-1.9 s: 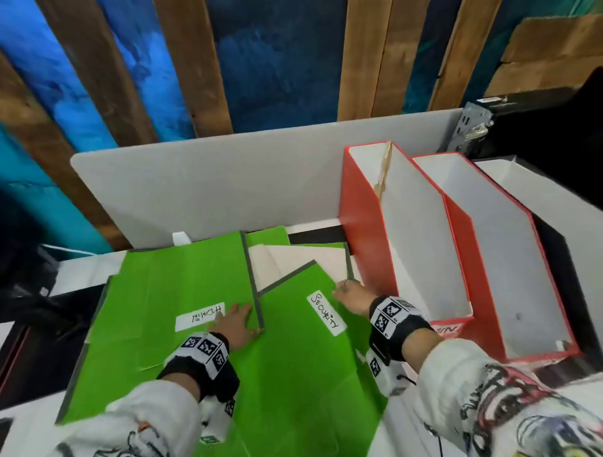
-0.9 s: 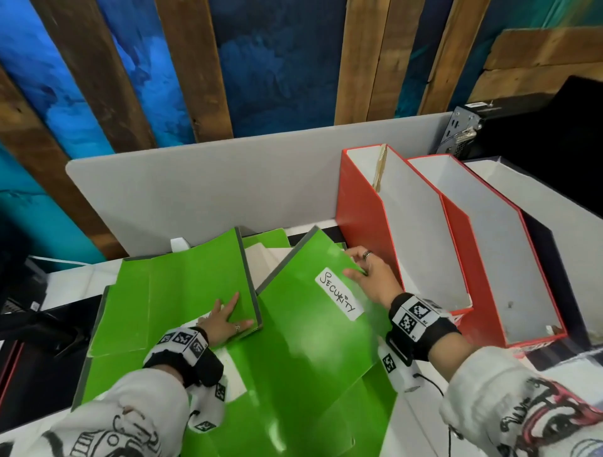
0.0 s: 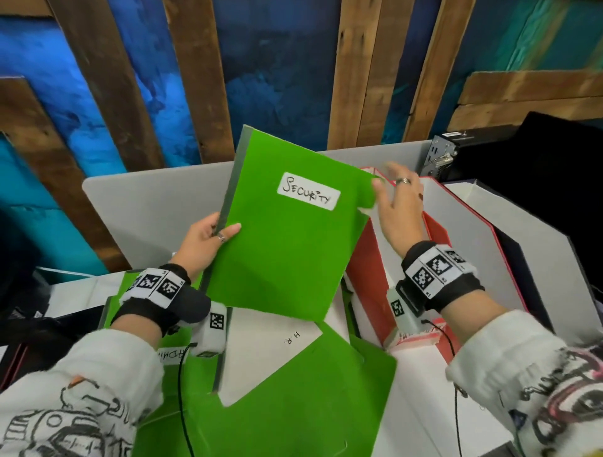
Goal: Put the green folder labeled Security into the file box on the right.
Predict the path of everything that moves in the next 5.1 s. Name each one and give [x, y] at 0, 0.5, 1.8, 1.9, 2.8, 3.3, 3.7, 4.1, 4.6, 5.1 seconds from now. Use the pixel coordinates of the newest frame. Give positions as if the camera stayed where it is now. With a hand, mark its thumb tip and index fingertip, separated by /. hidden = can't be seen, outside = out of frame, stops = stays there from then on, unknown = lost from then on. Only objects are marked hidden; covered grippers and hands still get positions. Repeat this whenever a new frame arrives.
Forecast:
green folder labeled Security: [287, 226] [249, 236] [226, 207] [224, 207] [218, 199] [275, 171] [261, 172] [270, 224] [279, 232] hidden
plain green folder: [311, 400] [285, 395] [338, 268] [343, 254] [243, 235] [223, 248] [236, 248] [227, 261] [232, 269] [311, 267]
left hand: [237, 227]/[244, 216] [200, 242]/[204, 232] [176, 208]/[172, 193] [175, 208]/[170, 192] [191, 203]/[198, 193] [225, 241]/[222, 222] [215, 240]/[210, 228] [239, 241]/[229, 230] [239, 239]/[238, 235] [274, 204]/[276, 203]
right hand: [376, 183]/[381, 168] [317, 333]/[335, 318] [390, 229]/[379, 219] [399, 218]/[384, 203] [336, 179]/[328, 160] [312, 190]/[308, 171] [315, 226]/[360, 192] [316, 256]/[318, 244] [320, 282]/[316, 255] [358, 275]/[349, 255]

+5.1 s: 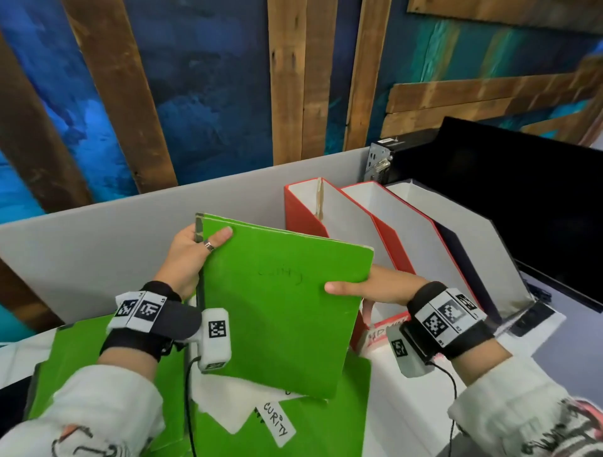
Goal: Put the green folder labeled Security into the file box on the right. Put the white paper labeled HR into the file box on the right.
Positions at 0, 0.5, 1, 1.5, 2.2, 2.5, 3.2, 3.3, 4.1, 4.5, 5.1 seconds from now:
plain green folder: [278, 303] [378, 215] [464, 125] [435, 166] [413, 224] [405, 226] [414, 222] [415, 219] [414, 212] stops
white papers labeled HR: [231, 398] [231, 398] [231, 398] [231, 398] [231, 398] [231, 398] [231, 398] [231, 398] [231, 398] [243, 341] [238, 344]
left hand: [228, 229]/[230, 229] [289, 180]/[285, 180] [342, 241]/[308, 214] [339, 256]/[317, 220] [339, 257]/[315, 219] [338, 258]/[314, 222] [344, 256]/[321, 220] [343, 256]/[317, 221] [245, 303]/[235, 292] [208, 380]/[191, 359] [205, 383]/[188, 356]
right hand: [323, 289]/[311, 271] [430, 210]/[422, 193] [500, 155]/[515, 143] [470, 172]/[461, 177] [434, 223]/[433, 231] [423, 228]/[432, 239] [440, 244]/[468, 214] [439, 243]/[467, 214] [336, 253]/[331, 239] [288, 326]/[292, 324] [291, 332]/[300, 323]

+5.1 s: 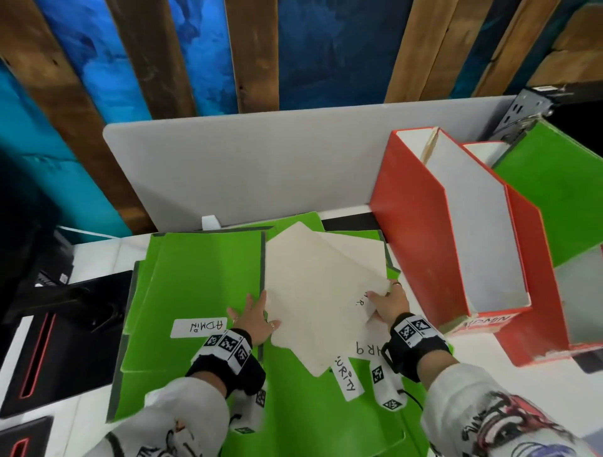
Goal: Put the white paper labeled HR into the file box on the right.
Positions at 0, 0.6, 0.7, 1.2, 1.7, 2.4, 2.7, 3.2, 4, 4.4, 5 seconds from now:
white papers labeled HR: [322, 294] [326, 296] [329, 295] [363, 252] [360, 258] [343, 237] [336, 233] [362, 258] [324, 204] [348, 216] [368, 253]
left hand: [278, 320]/[263, 290] [284, 320]/[266, 291] [286, 319]/[267, 291] [314, 179]/[293, 139] [321, 194]/[321, 191] [230, 176]/[233, 174] [230, 186]/[231, 185] [326, 223]/[323, 203] [278, 184]/[269, 174] [306, 206]/[301, 190] [329, 203]/[328, 192]
right hand: [366, 293]/[376, 286] [375, 298]/[380, 288] [381, 296]/[383, 286] [430, 232]/[423, 219] [431, 217]/[422, 202] [444, 202]/[452, 181] [427, 184]/[437, 160] [402, 163]/[423, 119] [418, 218]/[426, 203] [430, 199]/[424, 170] [418, 249]/[413, 218]

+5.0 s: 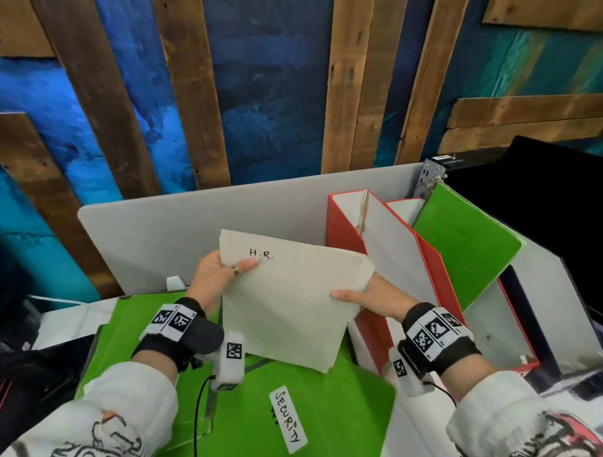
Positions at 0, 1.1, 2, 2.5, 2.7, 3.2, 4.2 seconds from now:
white papers labeled HR: [290, 300] [487, 197] outside [523, 248] [518, 259] [501, 234] [490, 200]
left hand: [256, 260]/[255, 251] [399, 264]/[382, 227] [372, 278]/[364, 259] [370, 281]/[363, 257] [370, 282]/[363, 255] [372, 286]/[367, 256] [348, 289]/[336, 259]
right hand: [332, 294]/[328, 267] [586, 222]/[586, 198] outside [565, 258]/[563, 260] [553, 265]/[553, 272] [528, 257]/[525, 259] [564, 200]/[566, 196]

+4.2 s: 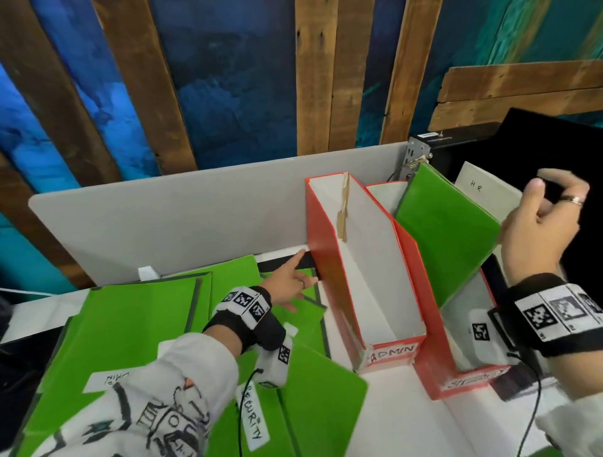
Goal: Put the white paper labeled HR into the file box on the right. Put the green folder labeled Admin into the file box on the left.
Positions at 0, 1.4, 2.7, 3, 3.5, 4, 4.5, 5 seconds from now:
green folder labeled Admin: [132, 330] [100, 349] [189, 418] [150, 365] [106, 290] [83, 284] [86, 258] [109, 260]
green folder labeled Admin: hidden [63, 339] [63, 339] [63, 339] [200, 329] [195, 321] [188, 326] [226, 386]
left hand: [314, 281]/[304, 249] [130, 397]/[127, 353] [182, 375]/[199, 346] [133, 330]/[139, 299] [59, 285]/[44, 260] [29, 287]/[11, 262] [32, 266]/[9, 245] [58, 268]/[36, 251]
right hand: [544, 181]/[545, 175] [147, 383]/[178, 354] [238, 333]/[232, 320] [266, 306]/[271, 304] [215, 340]/[214, 341] [180, 345]/[210, 334] [255, 314]/[263, 302] [309, 327]/[306, 317]

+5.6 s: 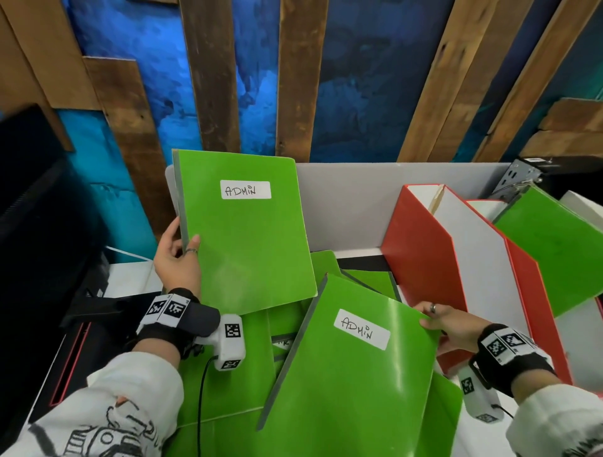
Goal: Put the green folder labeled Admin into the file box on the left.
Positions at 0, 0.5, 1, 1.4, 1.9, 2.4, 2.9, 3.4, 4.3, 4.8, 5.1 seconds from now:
green folder labeled Admin: [245, 233] [276, 247] [333, 244] [358, 264] [371, 193] [368, 240] [377, 244] hidden hidden hidden hidden
green folder labeled Admin: [353, 377] [353, 370] [342, 364] [387, 381] [358, 287] [360, 299] [366, 303] [476, 294] outside [534, 252] [510, 242]
left hand: [197, 237]/[177, 218] [229, 250]/[213, 227] [274, 273]/[270, 268] [323, 319]/[318, 299] [321, 224]/[309, 210] [323, 261]/[314, 253] [322, 241]/[325, 238] [437, 203]/[430, 204] [481, 249]/[461, 226] [467, 270]/[458, 229] [462, 273]/[452, 229]
right hand: [422, 324]/[409, 322] [413, 303]/[400, 301] [396, 278]/[396, 263] [426, 286]/[428, 269] [439, 222]/[444, 202] [402, 302]/[393, 272] [406, 317]/[400, 286] [534, 298]/[521, 288] outside [525, 256]/[522, 266] [508, 244]/[502, 251]

